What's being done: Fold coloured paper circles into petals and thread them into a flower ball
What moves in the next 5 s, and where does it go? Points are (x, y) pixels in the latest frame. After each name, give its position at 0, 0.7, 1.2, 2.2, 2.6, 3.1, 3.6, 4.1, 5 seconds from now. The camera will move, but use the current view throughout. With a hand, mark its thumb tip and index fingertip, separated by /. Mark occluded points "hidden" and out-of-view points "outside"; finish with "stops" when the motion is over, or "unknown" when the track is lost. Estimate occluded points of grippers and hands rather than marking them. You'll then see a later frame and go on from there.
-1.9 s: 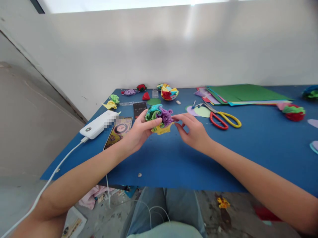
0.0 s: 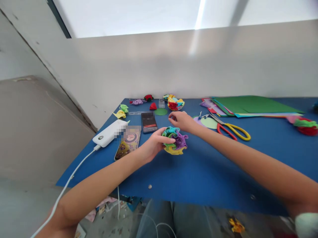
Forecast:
multicoloured partial paper flower ball: (174, 141) (169, 134) (174, 140) (172, 140) (174, 143) (179, 150) (179, 151) (177, 151) (189, 175)
red folded paper flower: (153, 106) (152, 104) (160, 111) (189, 135) (187, 135) (199, 147) (201, 149) (192, 159) (199, 165)
left hand: (176, 141)/(176, 132) (172, 138)/(172, 127) (172, 143)/(176, 130) (167, 138)/(174, 129) (169, 143)/(177, 135) (176, 154)/(182, 139) (173, 154)/(181, 141) (172, 141)/(176, 141) (180, 154)/(176, 160)
right hand: (170, 119)/(170, 119) (152, 103)/(153, 100) (182, 129)/(178, 124) (197, 131)/(189, 127) (189, 130)/(185, 130) (191, 135)/(188, 137) (193, 148)/(188, 143) (188, 148)/(185, 147) (192, 158)/(194, 163)

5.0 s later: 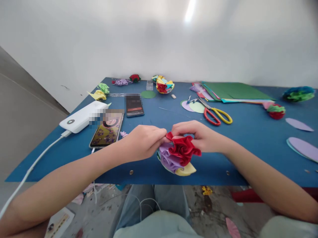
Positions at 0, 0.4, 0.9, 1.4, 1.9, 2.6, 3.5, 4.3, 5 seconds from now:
multicoloured partial paper flower ball: (172, 159) (167, 164) (167, 154) (176, 160) (165, 137) (170, 147) (165, 144) (163, 155) (160, 127)
red folded paper flower: (183, 149) (184, 166) (178, 157) (174, 148) (171, 148) (173, 153) (172, 150) (173, 156) (160, 142)
left hand: (164, 138)/(160, 145) (170, 143)/(159, 151) (170, 143)/(165, 147) (163, 141)/(164, 146) (162, 140)/(161, 143) (163, 144)/(160, 148) (164, 140)/(162, 143) (165, 143)/(160, 147) (155, 131)/(153, 136)
right hand: (177, 142)/(179, 147) (176, 154)/(178, 157) (174, 145)/(172, 145) (176, 139)/(173, 143) (177, 143)/(172, 144) (174, 140)/(170, 142) (178, 142)/(168, 141) (170, 142)/(168, 144) (165, 133)/(166, 138)

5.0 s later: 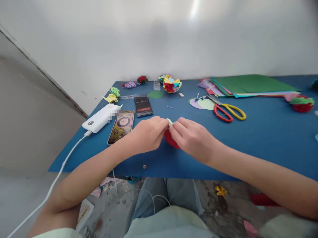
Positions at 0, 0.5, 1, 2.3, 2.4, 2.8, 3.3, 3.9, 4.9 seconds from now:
multicoloured partial paper flower ball: (169, 124) (170, 119) (173, 118) (170, 120) (169, 124) (164, 133) (163, 136) (161, 124) (172, 134)
red folded paper flower: (170, 138) (172, 132) (171, 134) (177, 133) (177, 136) (175, 146) (176, 144) (173, 117) (175, 120)
left hand: (165, 129)/(163, 133) (169, 126)/(166, 131) (167, 127)/(165, 131) (168, 113)/(167, 110) (169, 112)/(175, 119) (176, 129)/(177, 125) (178, 130)/(177, 126) (162, 106)/(163, 114) (167, 114)/(167, 111)
right hand: (174, 130)/(175, 135) (176, 128)/(175, 126) (173, 130)/(172, 128) (181, 124)/(176, 123) (180, 126)/(175, 126) (178, 136)/(171, 134) (176, 132)/(171, 131) (173, 133)/(178, 137) (177, 129)/(174, 127)

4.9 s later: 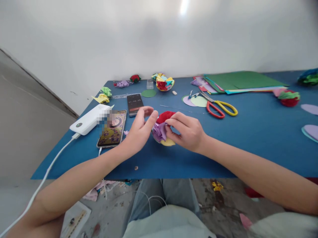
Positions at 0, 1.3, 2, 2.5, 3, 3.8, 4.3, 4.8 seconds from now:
multicoloured partial paper flower ball: (163, 133) (168, 140) (175, 146) (170, 145) (169, 146) (168, 148) stops
red folded paper flower: (165, 118) (166, 122) (164, 128) (162, 125) (162, 127) (169, 132) stops
left hand: (156, 112)/(157, 110) (162, 134)/(164, 135) (168, 149)/(170, 148) (164, 139)/(165, 137) (163, 136)/(160, 138) (162, 135)/(162, 134) (163, 135)/(160, 136) (159, 136)/(162, 137)
right hand: (168, 127)/(165, 126) (167, 127)/(175, 125) (163, 132)/(173, 131) (168, 131)/(166, 131) (168, 134)/(168, 135) (170, 136)/(168, 137) (167, 138)/(166, 134) (168, 137)/(170, 139)

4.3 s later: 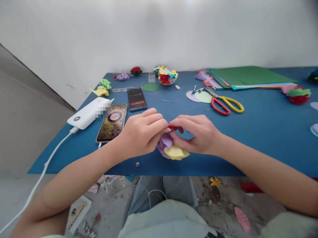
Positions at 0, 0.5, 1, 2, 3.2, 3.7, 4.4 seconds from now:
multicoloured partial paper flower ball: (172, 147) (174, 145) (172, 154) (172, 138) (173, 140) (174, 139) (173, 133)
red folded paper flower: (173, 128) (172, 128) (174, 131) (167, 119) (169, 126) (168, 121) (167, 114)
left hand: (167, 131)/(164, 132) (163, 132)/(166, 133) (160, 131)/(171, 134) (164, 130)/(168, 131) (167, 132)/(163, 134) (164, 131)/(164, 131) (167, 130)/(163, 131)
right hand: (171, 134)/(170, 130) (173, 133)/(174, 135) (177, 134)/(173, 136) (176, 130)/(171, 125) (174, 134)/(172, 131) (175, 131)/(170, 130) (175, 130)/(171, 127)

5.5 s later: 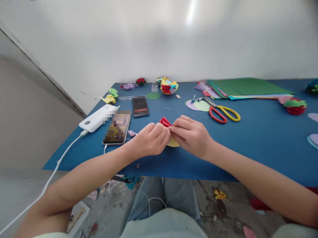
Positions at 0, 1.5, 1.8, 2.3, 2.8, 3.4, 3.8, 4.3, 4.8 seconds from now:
multicoloured partial paper flower ball: (172, 139) (161, 116) (160, 117) (165, 134) (163, 133) (165, 133) (169, 127) (174, 143) (173, 139)
red folded paper flower: (165, 122) (169, 107) (170, 112) (175, 135) (170, 140) (168, 138) (168, 138) (170, 148) (169, 143)
left hand: (166, 135)/(168, 132) (162, 116)/(161, 104) (160, 116)/(162, 108) (165, 125)/(167, 122) (163, 123)/(165, 121) (163, 127)/(168, 124) (166, 131)/(172, 126) (168, 136)/(173, 135) (165, 131)/(168, 129)
right hand: (172, 132)/(171, 134) (172, 127)/(172, 108) (184, 121)/(179, 112) (177, 124)/(171, 122) (175, 133)/(170, 126) (173, 134)/(170, 130) (173, 132)/(172, 131) (172, 139)/(180, 141) (172, 135)/(173, 132)

